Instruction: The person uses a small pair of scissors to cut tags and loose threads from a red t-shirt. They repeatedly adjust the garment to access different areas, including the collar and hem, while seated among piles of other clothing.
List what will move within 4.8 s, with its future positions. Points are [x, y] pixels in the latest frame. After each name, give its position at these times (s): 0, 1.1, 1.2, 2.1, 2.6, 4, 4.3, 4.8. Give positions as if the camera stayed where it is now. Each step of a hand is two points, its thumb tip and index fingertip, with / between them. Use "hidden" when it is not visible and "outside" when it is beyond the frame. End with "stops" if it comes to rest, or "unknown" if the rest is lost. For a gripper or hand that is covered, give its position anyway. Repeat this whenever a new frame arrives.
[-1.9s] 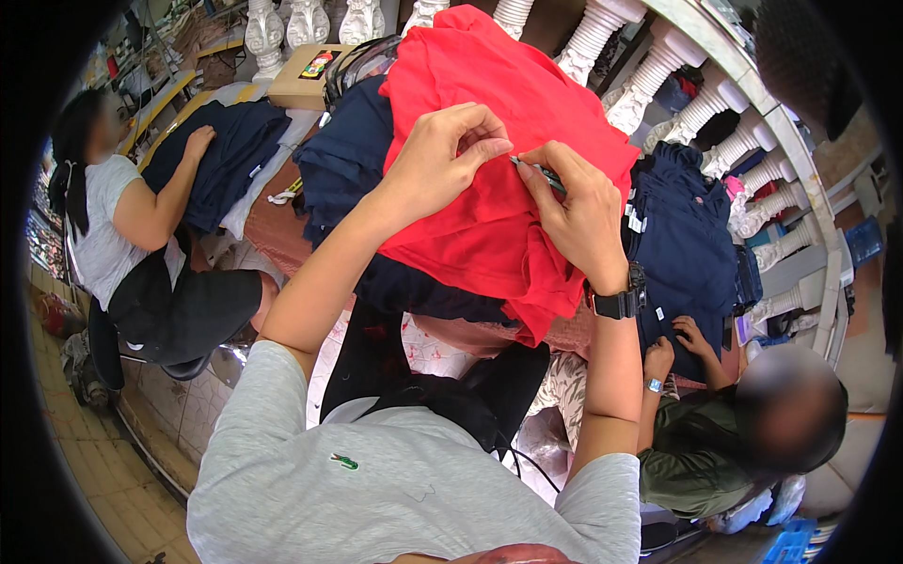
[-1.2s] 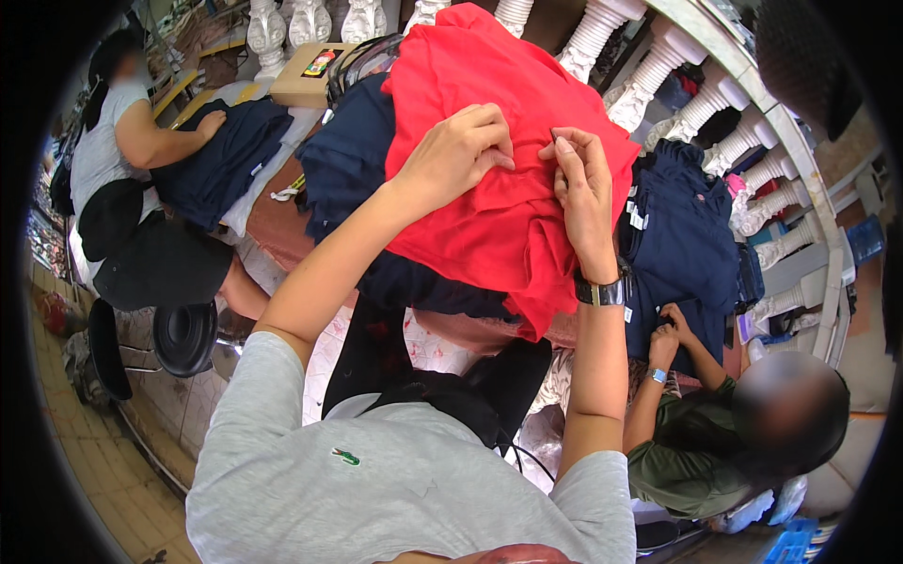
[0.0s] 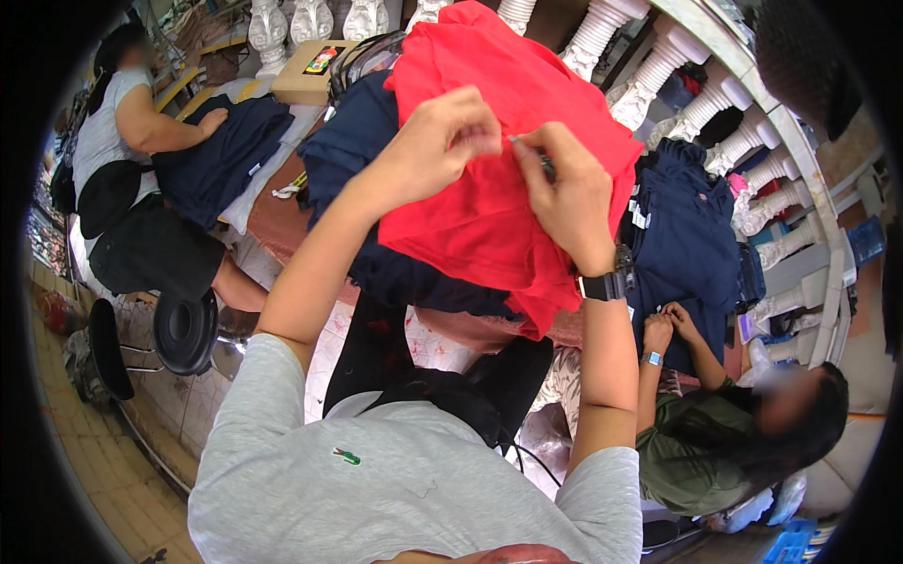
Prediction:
small dark thread scissors: [543, 162] [590, 166] [609, 175] [540, 174] [545, 177] [625, 120] [557, 79] [521, 81]
left hand: [490, 154]/[488, 150] [529, 232]/[522, 226] [507, 307]/[501, 303] [470, 144]/[463, 132] [474, 145]/[455, 147] [392, 109]/[400, 105] [423, 91]/[424, 68] [464, 74]/[463, 72]
right hand: [531, 147]/[538, 146] [581, 160]/[586, 146] [598, 171]/[605, 156] [521, 179]/[533, 152] [520, 180]/[535, 155] [617, 122]/[621, 102] [527, 72]/[539, 47] [490, 88]/[503, 72]

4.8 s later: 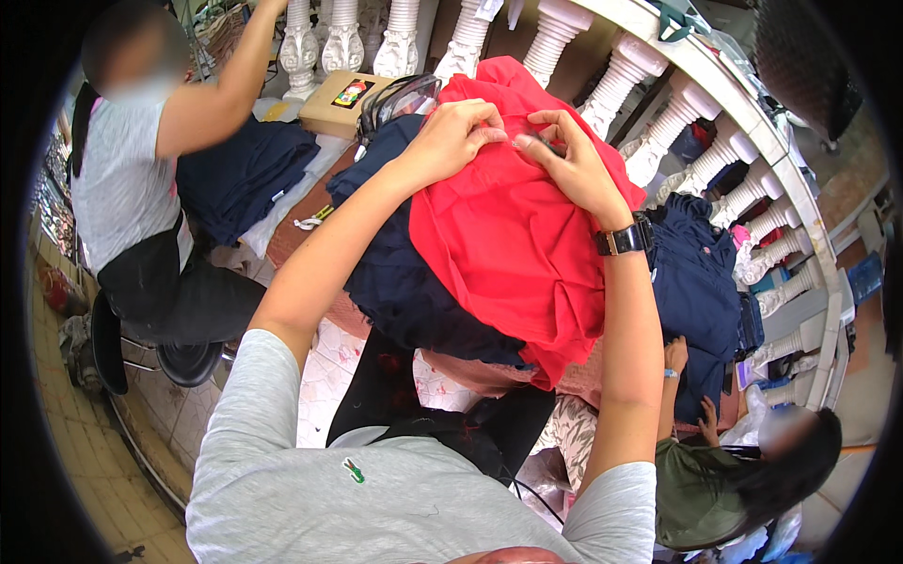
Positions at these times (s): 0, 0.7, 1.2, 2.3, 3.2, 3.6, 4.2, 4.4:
red t-shirt: [511, 226] [508, 219] [515, 227] [518, 236] [521, 232] [512, 225] [538, 246] [529, 253]
small dark thread scissors: [549, 144] [547, 143] [553, 173] [556, 216] [635, 218] [616, 204] [664, 171] [635, 140]
left hand: [496, 132]/[495, 130] [494, 126]/[490, 133] [484, 148]/[485, 160] [497, 213]/[493, 227] [469, 302]/[474, 292] [459, 123]/[458, 120] [521, 181]/[521, 153] [572, 211]/[578, 196]
right hand: [520, 149]/[532, 133] [523, 139]/[530, 134] [542, 163]/[546, 159] [534, 215]/[546, 208] [607, 202]/[622, 191] [602, 197]/[625, 182] [634, 177]/[627, 167] [607, 146]/[599, 137]

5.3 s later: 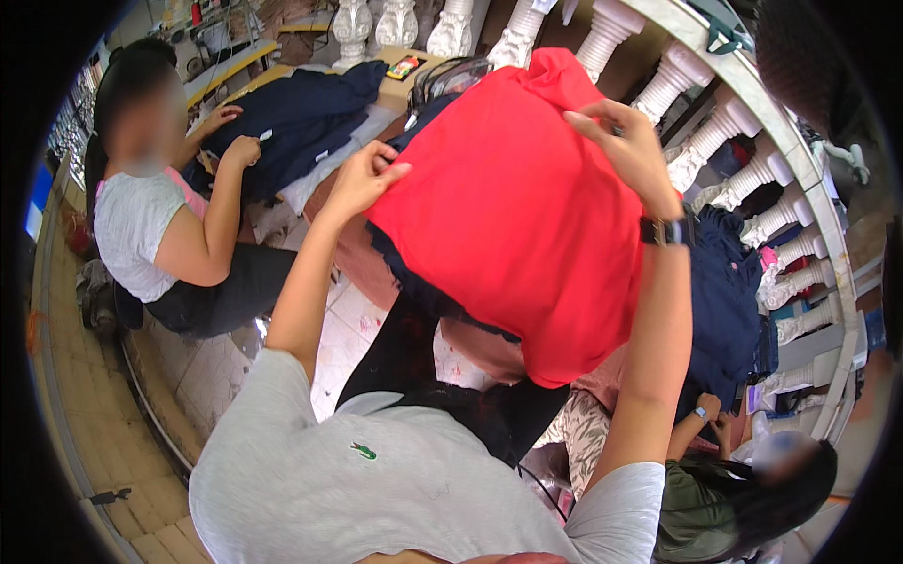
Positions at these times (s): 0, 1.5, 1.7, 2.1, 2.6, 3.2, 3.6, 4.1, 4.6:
red t-shirt: [511, 219] [541, 153] [528, 130] [610, 68] [631, 53] [611, 94] [644, 147] hidden hidden
red t-shirt: hidden [622, 324] [622, 324] [622, 324] [622, 324] [622, 324] [596, 192] [588, 220] [583, 234]
small dark thread scissors: [608, 125] hidden [807, 119] [776, 139] [742, 160] [711, 178] [608, 280] [748, 235] [693, 229]
left hand: [401, 164]/[391, 164] [358, 42]/[390, 41] outside outside unknown
right hand: [575, 121]/[585, 122] [775, 40]/[772, 43] [803, 70]/[799, 73] [841, 93]/[831, 86] [824, 84]/[820, 82] [699, 175]/[700, 172] [580, 282]/[609, 252] [730, 214]/[735, 219] [644, 194]/[649, 190]

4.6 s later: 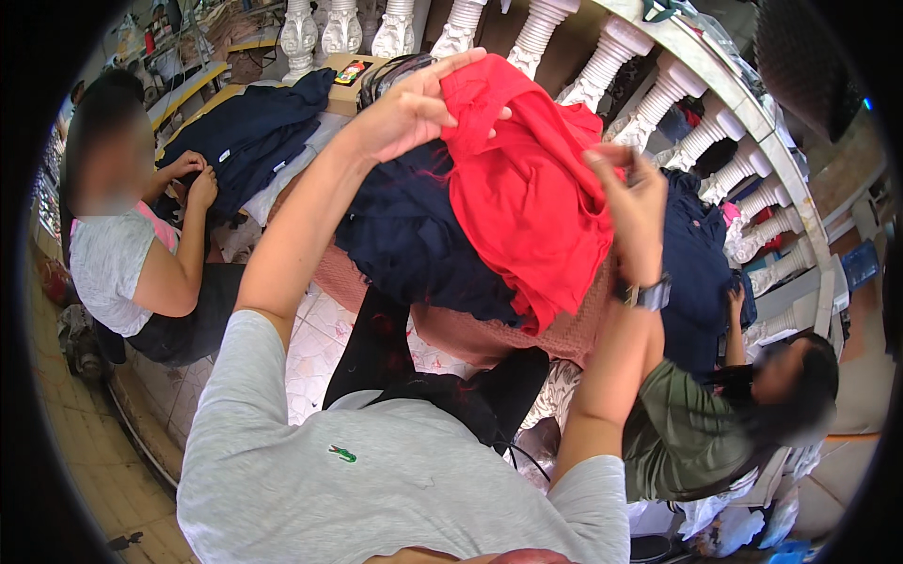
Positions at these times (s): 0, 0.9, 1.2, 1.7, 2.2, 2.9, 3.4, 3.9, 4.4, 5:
red t-shirt: [529, 190] [506, 139] [519, 156] [521, 172] [549, 195] [528, 179] stops
small dark thread scissors: [642, 181] [517, 192] [512, 195] [508, 192] [504, 196] [521, 290] [483, 359] [394, 369] [395, 383] [475, 412]
left hand: [452, 116]/[492, 58] [432, 191]/[414, 149] [464, 196]/[457, 191] [453, 196]/[451, 199] [452, 192]/[455, 186] [444, 327]/[445, 308] [412, 330]/[414, 328] [298, 497]/[299, 496] [332, 444]/[331, 440] [333, 452]/[333, 449]
right hand: [590, 155]/[595, 151] [487, 179]/[487, 188] [484, 186]/[482, 192] [483, 185]/[479, 194] [472, 189]/[470, 190] [489, 265]/[485, 266] [467, 357]/[464, 361] [382, 385]/[391, 388] [387, 396]/[390, 396] [463, 425]/[476, 422]

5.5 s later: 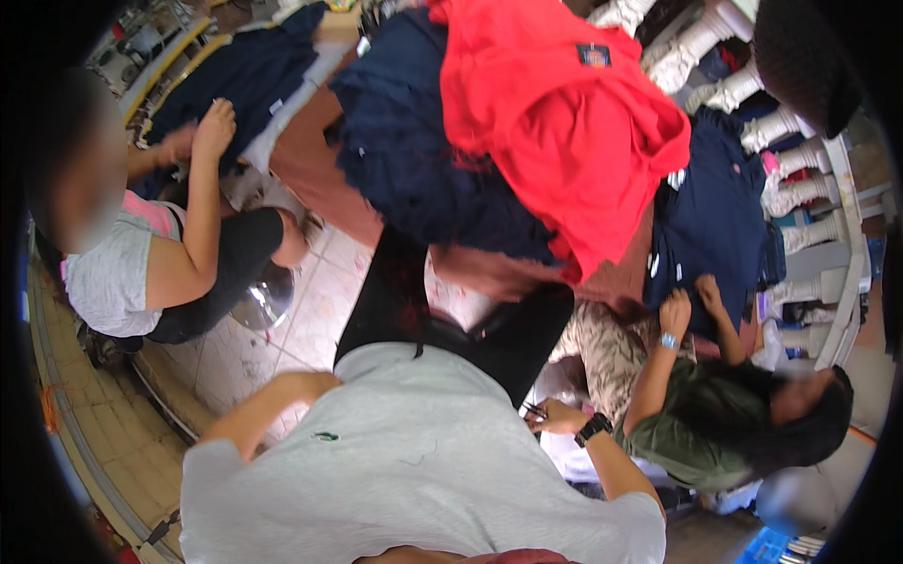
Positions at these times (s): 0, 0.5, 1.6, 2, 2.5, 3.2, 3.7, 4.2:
small dark thread scissors: [536, 412] hidden [545, 190] [551, 213] [508, 228] [496, 213] [541, 176] [521, 216]
left hand: [340, 408]/[340, 402] [443, 350]/[450, 346] [492, 150]/[487, 146] [489, 173]/[498, 163] [478, 174]/[471, 172] [478, 182]/[467, 184] [485, 178]/[476, 158] [485, 178]/[483, 168]
right hand: [526, 433]/[530, 425] [481, 489]/[483, 486] [505, 163]/[516, 153] [507, 191]/[513, 190] [511, 198]/[480, 216] [493, 177]/[485, 221] [507, 155]/[509, 171] [532, 176]/[507, 199]

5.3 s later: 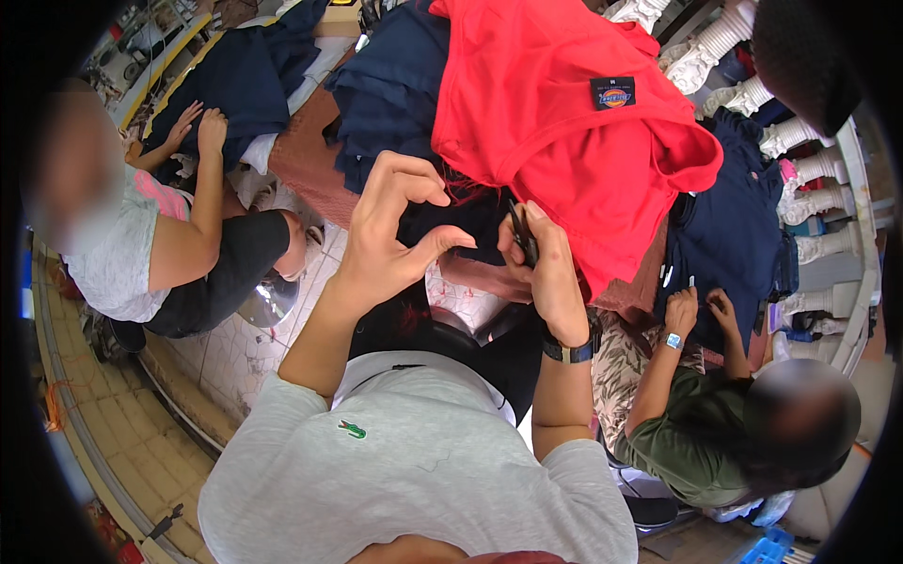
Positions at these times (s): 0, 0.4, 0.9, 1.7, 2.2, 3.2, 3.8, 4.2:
small dark thread scissors: [523, 234] [518, 236] [499, 234] [475, 205] [515, 205] [502, 208] [491, 228] [488, 228]
left hand: [470, 229]/[445, 204] [479, 202]/[470, 199] [473, 196]/[467, 194] [465, 219]/[455, 214] [464, 177]/[458, 172] [473, 191]/[471, 187] [470, 200]/[471, 191] [469, 206]/[470, 198]
right hand: [530, 206]/[511, 248] [495, 211]/[504, 210] [477, 214]/[480, 214] [476, 190]/[475, 218] [487, 181]/[495, 172] [503, 206]/[493, 220] [488, 188]/[478, 225] [485, 186]/[479, 223]

